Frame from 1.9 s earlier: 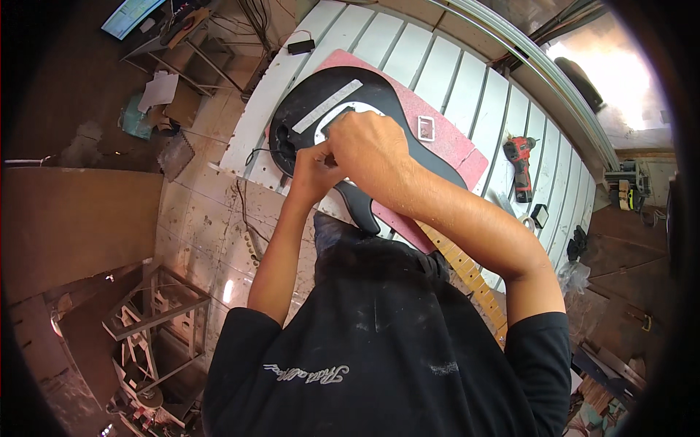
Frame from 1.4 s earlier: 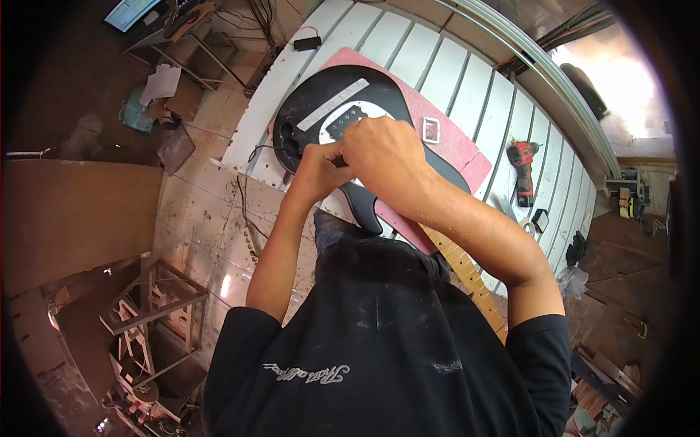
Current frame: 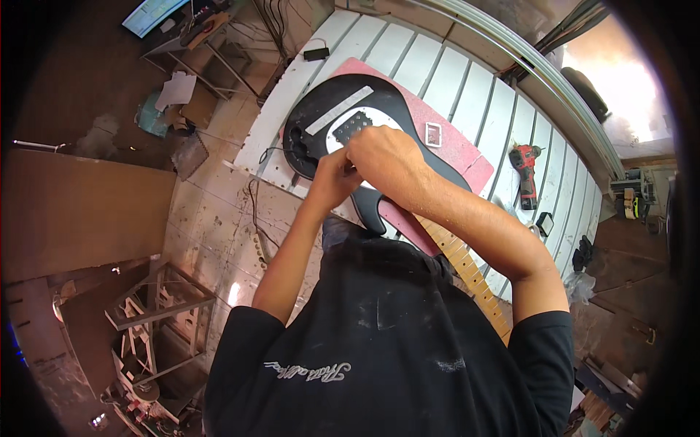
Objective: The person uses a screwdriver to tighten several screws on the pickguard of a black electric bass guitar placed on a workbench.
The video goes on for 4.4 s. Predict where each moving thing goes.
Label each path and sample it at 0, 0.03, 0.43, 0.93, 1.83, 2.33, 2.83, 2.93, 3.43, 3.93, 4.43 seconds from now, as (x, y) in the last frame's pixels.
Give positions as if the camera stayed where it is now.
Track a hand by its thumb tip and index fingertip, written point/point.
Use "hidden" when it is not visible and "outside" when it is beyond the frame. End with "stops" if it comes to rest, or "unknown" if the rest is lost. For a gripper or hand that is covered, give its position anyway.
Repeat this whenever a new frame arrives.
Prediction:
red-handled screwdriver: hidden hidden (404, 150) (522, 209) (516, 203) (511, 203) (446, 197) (438, 195) (430, 203) (426, 203) (393, 206)
small metal screw: hidden hidden hidden hidden hidden hidden (377, 166) (370, 168) (361, 176) (360, 175) (364, 195)
left hand: (365, 174)/(365, 167) (366, 174)/(365, 167) (360, 188)/(354, 173) (400, 168)/(396, 162) (427, 135)/(424, 138) (432, 135)/(430, 134) (364, 166)/(363, 160) (359, 169)/(357, 160) (357, 177)/(355, 159) (356, 175)/(354, 160) (357, 195)/(359, 195)
right hand: (367, 163)/(368, 160) (369, 163)/(370, 161) (426, 148)/(441, 152) (548, 232)/(533, 231) (544, 223)/(531, 226) (542, 226)/(527, 229) (488, 214)/(482, 213) (479, 213)/(475, 212) (474, 215)/(468, 215) (467, 216)/(465, 218) (412, 226)/(428, 221)

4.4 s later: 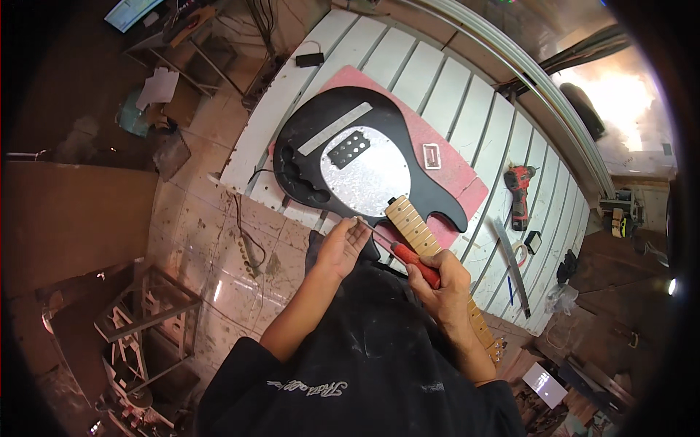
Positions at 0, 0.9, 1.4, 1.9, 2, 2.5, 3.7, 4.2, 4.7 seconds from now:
red-handled screwdriver: (394, 246) (347, 202) (331, 193) (320, 181) (323, 184) (318, 177) hidden hidden hidden
small metal screw: (359, 220) (340, 196) (338, 196) (337, 193) (335, 193) hidden hidden hidden hidden
left hand: (352, 220)/(354, 219) (324, 196)/(336, 200) (320, 194)/(334, 198) (321, 191)/(327, 195) (320, 190)/(327, 195) (311, 184)/(311, 179) (337, 185)/(339, 174) (327, 179)/(326, 169) (325, 173)/(325, 167)
right hand: (412, 267)/(428, 262) (356, 225)/(371, 220) (340, 215)/(353, 210) (325, 195)/(336, 187) (333, 194)/(344, 188) (330, 180)/(348, 180) (346, 178)/(347, 169) (324, 180)/(323, 168) (312, 179)/(311, 167)

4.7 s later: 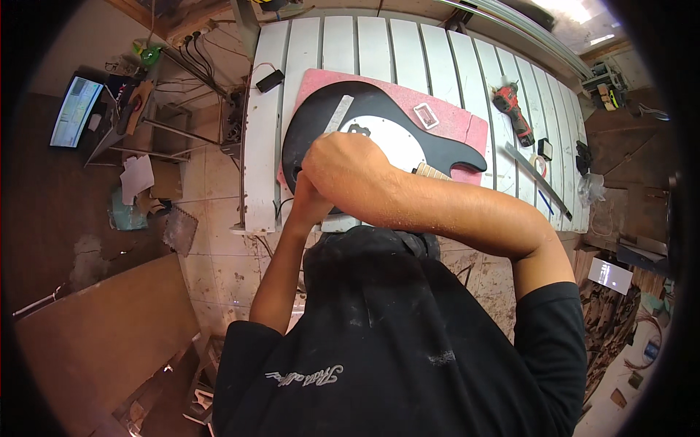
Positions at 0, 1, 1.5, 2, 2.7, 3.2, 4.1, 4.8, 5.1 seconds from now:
left hand: (346, 176)/(344, 170) (344, 175)/(340, 170) (352, 177)/(346, 174) (351, 179)/(345, 176) (350, 183)/(345, 178) (355, 186)/(352, 176) (351, 198)/(346, 189) (360, 209)/(358, 191) (348, 198)/(344, 186)
right hand: (341, 187)/(334, 177) (339, 187)/(331, 179) (348, 184)/(344, 178) (344, 185)/(339, 178) (348, 181)/(345, 176) (362, 178)/(355, 170) (354, 205)/(354, 197) (357, 215)/(356, 208) (390, 201)/(394, 200)

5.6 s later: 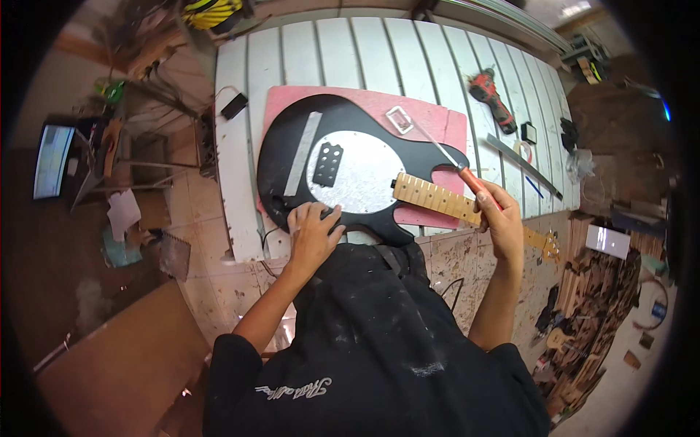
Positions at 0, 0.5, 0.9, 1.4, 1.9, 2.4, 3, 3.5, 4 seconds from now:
red-handled screwdriver: (459, 168) (457, 195) (452, 178) (448, 135) (465, 157) (463, 129) (469, 131) stops
left hand: (341, 229)/(339, 209) (379, 183)/(346, 139) (375, 175)/(345, 139) (389, 175)/(362, 140) (388, 220)/(378, 176) (367, 234)/(347, 197) (354, 231)/(322, 209) (372, 226)/(335, 204) (384, 221)/(347, 200)
right hand: (479, 195)/(473, 185) (453, 225)/(451, 221) (456, 208)/(454, 199) (459, 157)/(461, 152) (474, 175)/(474, 173) (472, 148)/(475, 140) (473, 169)/(476, 162) (474, 199)/(471, 195) (477, 228)/(473, 227)

